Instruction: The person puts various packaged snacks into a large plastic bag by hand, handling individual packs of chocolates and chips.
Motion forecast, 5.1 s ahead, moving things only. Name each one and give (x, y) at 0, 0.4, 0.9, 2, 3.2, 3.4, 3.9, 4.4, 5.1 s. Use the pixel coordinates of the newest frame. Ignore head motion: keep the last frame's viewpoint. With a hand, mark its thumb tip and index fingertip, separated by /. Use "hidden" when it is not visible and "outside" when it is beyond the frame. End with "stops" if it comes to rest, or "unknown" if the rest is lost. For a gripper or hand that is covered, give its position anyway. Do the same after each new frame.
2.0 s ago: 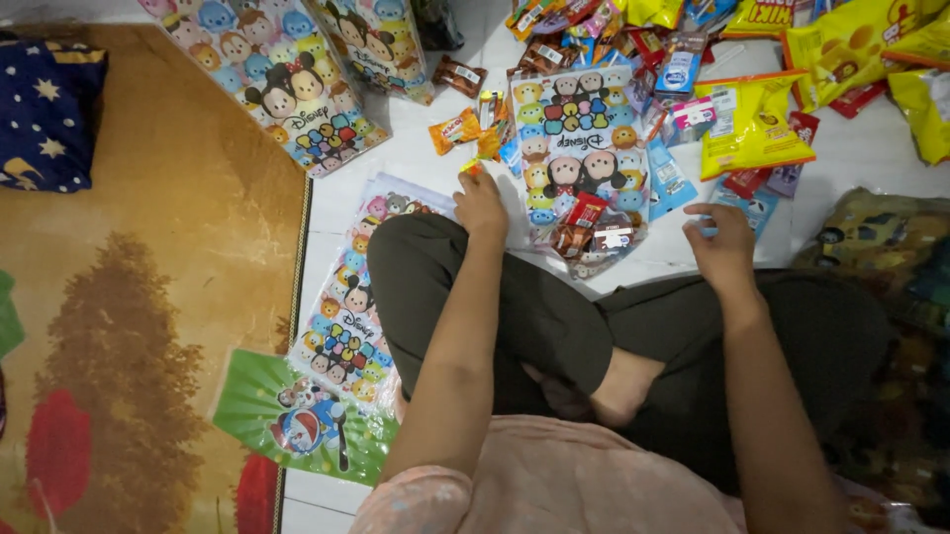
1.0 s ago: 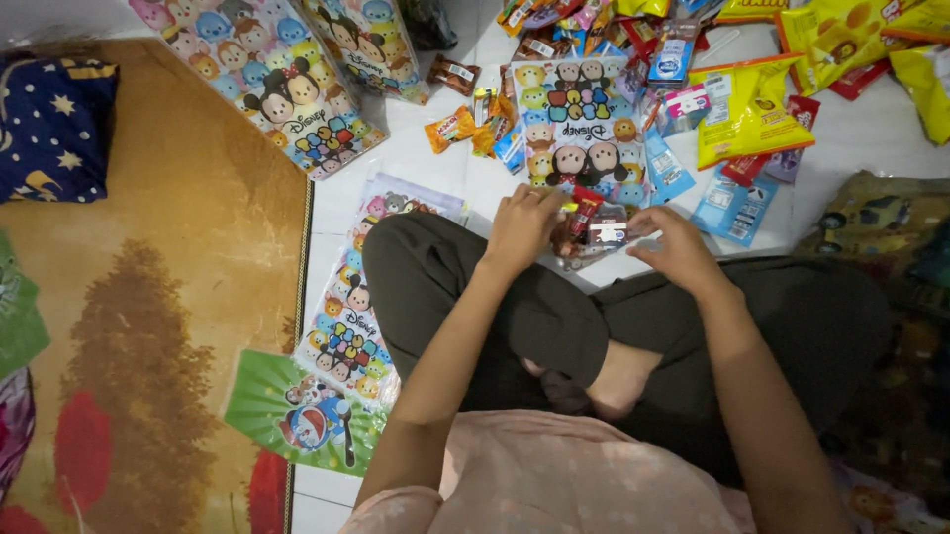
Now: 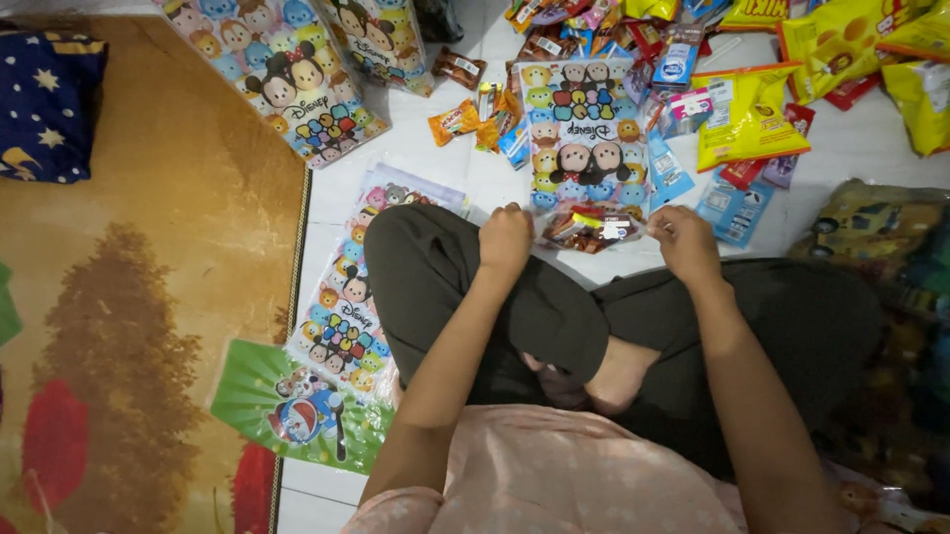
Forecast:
Disney Tsum Tsum plastic bag: (582, 145) (588, 146) (582, 141) (630, 162) (578, 97) (580, 111) (598, 88) (592, 87) (605, 92)
small yellow-ended snack bar: (588, 221) (595, 220) (566, 174) hidden hidden hidden hidden hidden hidden
left hand: (521, 226)/(519, 226) (516, 224)/(517, 226) (516, 186)/(511, 185) (558, 203)/(519, 117) (560, 189)/(562, 175) (563, 203)/(574, 183) (567, 209)/(568, 182) (564, 197)/(560, 171) (587, 227)/(574, 177)
right hand: (647, 228)/(648, 226) (651, 230)/(654, 228) (688, 183)/(695, 181) (636, 245)/(665, 212) (602, 181)/(611, 188) (631, 170)/(574, 190) (618, 223)/(625, 199) (612, 212)/(629, 185) (621, 214)/(636, 190)

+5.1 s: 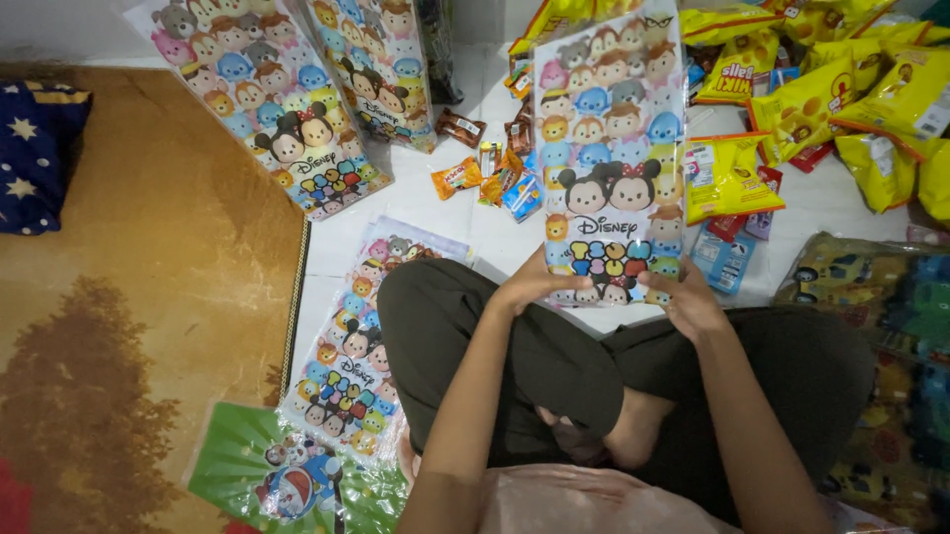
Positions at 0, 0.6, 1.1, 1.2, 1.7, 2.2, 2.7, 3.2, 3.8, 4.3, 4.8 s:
Disney Tsum Tsum plastic bag: (612, 160) (615, 151) (636, 139) (632, 144) (624, 157) (640, 175) (639, 199) (644, 231) (660, 271) (655, 274) (675, 268)
left hand: (607, 285)/(585, 235) (587, 279)/(581, 249) (593, 269)/(587, 231) (597, 266)/(586, 231) (597, 296)/(591, 244) (580, 278)/(573, 249) (561, 281)/(547, 258) (572, 265)/(555, 251) (622, 224)/(616, 210) (581, 213)/(637, 226) (624, 239)/(623, 254)
right hand: (635, 271)/(644, 248) (641, 262)/(650, 230) (638, 268)/(653, 253) (631, 275)/(644, 257) (623, 293)/(628, 259) (620, 281)/(633, 246) (621, 278)/(649, 291) (683, 260)/(696, 248) (778, 237)/(785, 233) (765, 245)/(757, 235) (780, 214)/(741, 218)

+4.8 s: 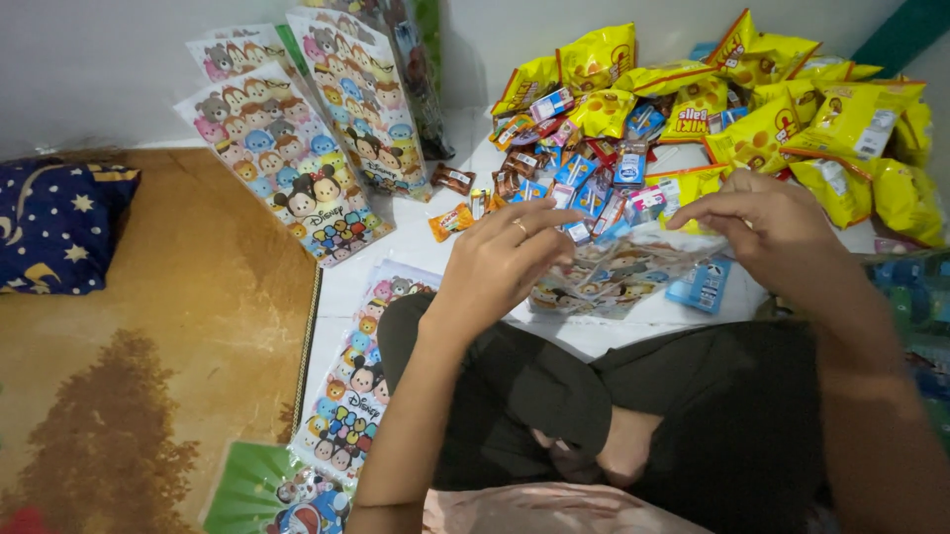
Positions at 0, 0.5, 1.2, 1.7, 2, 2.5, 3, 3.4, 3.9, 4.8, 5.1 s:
Disney Tsum Tsum plastic bag: (616, 270) (628, 272) (607, 259) (568, 278) (570, 279) (587, 282) (599, 262) (602, 266) (588, 279) (624, 261) (629, 272)
yellow chips packet: (690, 193) (690, 193) (690, 193) (698, 195) (695, 200) (694, 211) (839, 80) (699, 130) (639, 218) hidden hidden
left hand: (562, 244)/(561, 256) (604, 259)/(604, 251) (560, 233)/(576, 236) (559, 234)/(561, 230) (557, 236)/(561, 232) (569, 234)/(573, 216) (574, 232)/(582, 195) (554, 231)/(565, 210) (537, 224)/(569, 195) (593, 293)/(622, 164) (590, 226)/(601, 235)
right hand: (705, 222)/(675, 228) (672, 295)/(656, 225) (692, 189)/(712, 148) (647, 242)/(669, 194) (647, 241)/(661, 205) (686, 204)/(721, 209) (829, 139)/(859, 101) (714, 177)/(752, 109) (668, 234)/(684, 186) (688, 246)/(700, 236) (699, 239)/(716, 228)

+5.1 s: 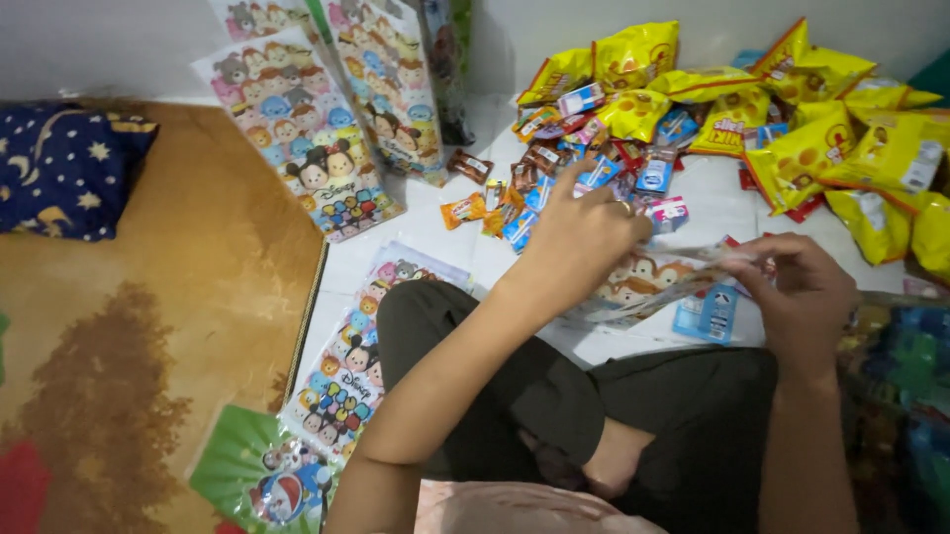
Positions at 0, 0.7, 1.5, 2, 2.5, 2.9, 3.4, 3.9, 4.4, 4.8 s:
Disney Tsum Tsum plastic bag: (646, 282) (443, 177) (390, 131) stops
Disney Tsum Tsum plastic bag: (344, 359) (344, 359) (344, 359) (344, 359) (344, 359) (344, 359) (325, 369) (290, 282) (651, 310) (626, 293)
Disney Tsum Tsum plastic bag: (301, 136) (301, 136) (301, 136) (301, 136) (300, 101) (303, 131) stops
left hand: (613, 232)/(624, 242) (405, 83)/(408, 111) (338, 47)/(344, 60) (285, 166)/(258, 169) (312, 150)/(292, 167) (367, 260)/(353, 252) (379, 313)/(372, 300) (388, 254)/(389, 249) (634, 343)/(644, 348) (568, 336)/(569, 330)
right hand: (726, 258)/(746, 248) (685, 294)/(702, 280) (681, 296)/(700, 285) (686, 304)/(702, 297) (689, 319)/(711, 310) (685, 317)/(702, 306) (679, 313)/(693, 299) (660, 324)/(666, 314) (655, 324)/(643, 314) (665, 306)/(659, 292)

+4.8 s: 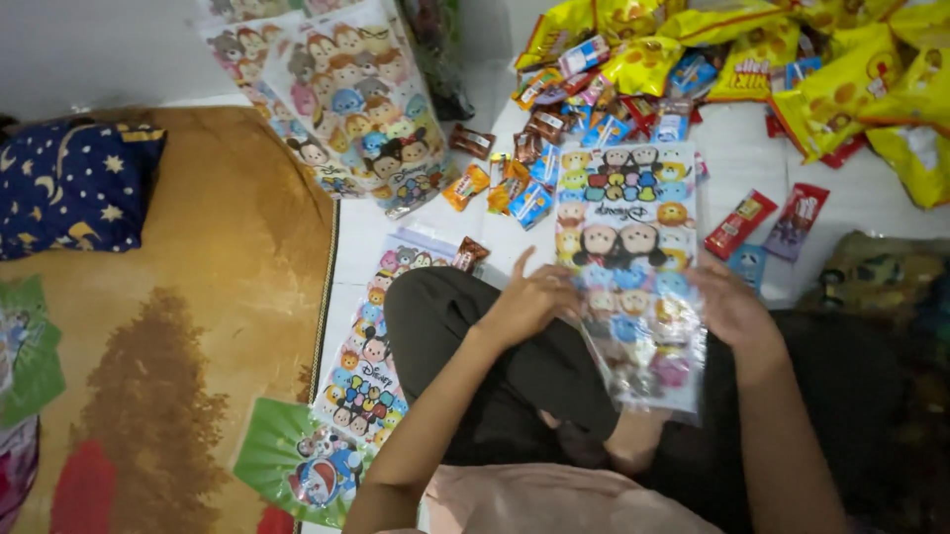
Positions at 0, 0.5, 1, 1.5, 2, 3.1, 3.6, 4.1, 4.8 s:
Disney Tsum Tsum plastic bag: (631, 267) (626, 205) (599, 205) (591, 205) (577, 186) (556, 189) (553, 204) (553, 187) (550, 193)
pink and white snack pack: (689, 172) (689, 172) (689, 172) (689, 172) (689, 172) (614, 275) (609, 293) stops
red cookie packet: (739, 224) (739, 224) (739, 224) (739, 224) (739, 224) (739, 224) (739, 224) (742, 219) (693, 259)
left hand: (577, 313)/(578, 306) (553, 269)/(546, 266) (545, 269)/(541, 267) (586, 280)/(580, 260) (559, 287)/(578, 281) (562, 295)/(582, 273) (552, 292)/(572, 271) (560, 290)/(573, 270) (560, 286)/(577, 263)
right hand: (681, 273)/(675, 258) (692, 274)/(694, 231) (651, 304)/(664, 260) (637, 286)/(647, 280) (650, 249)/(669, 218) (624, 292)/(632, 251) (633, 309)/(624, 278) (692, 255)/(704, 228) (699, 268)/(710, 262)

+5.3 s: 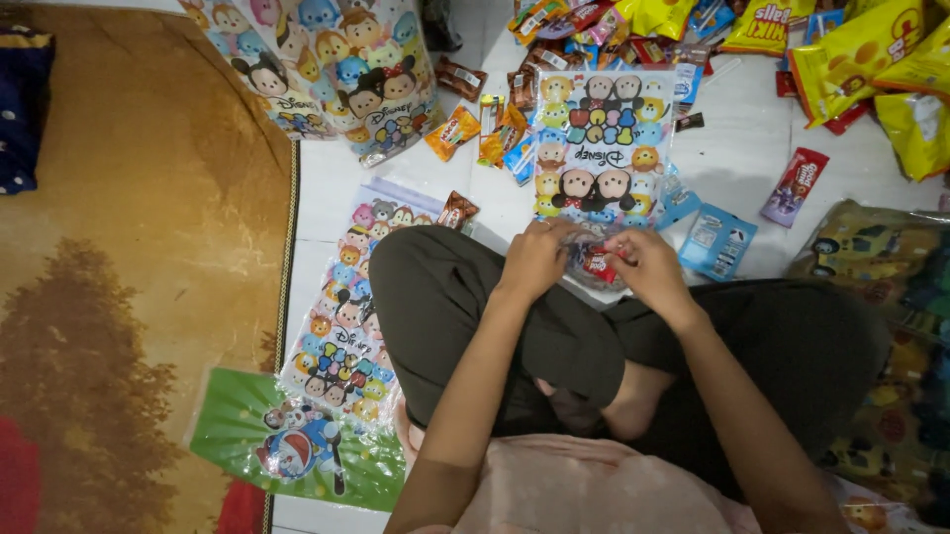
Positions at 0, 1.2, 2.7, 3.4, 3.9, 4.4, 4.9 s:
brown chocolate packet: (457, 211) (511, 188) (575, 254) stops
orange and yellow snack bar: (491, 116) (491, 116) (491, 116) (483, 119) (450, 140) (551, 241) (563, 254)
left hand: (565, 251)/(580, 229) (533, 202)/(512, 156) (504, 173)/(491, 156) (494, 163)/(474, 147) (483, 167)/(481, 170) (579, 277)/(569, 238) (570, 276)/(576, 242)
right hand: (609, 259)/(610, 245) (627, 306)/(616, 286) (627, 247)/(616, 246) stops

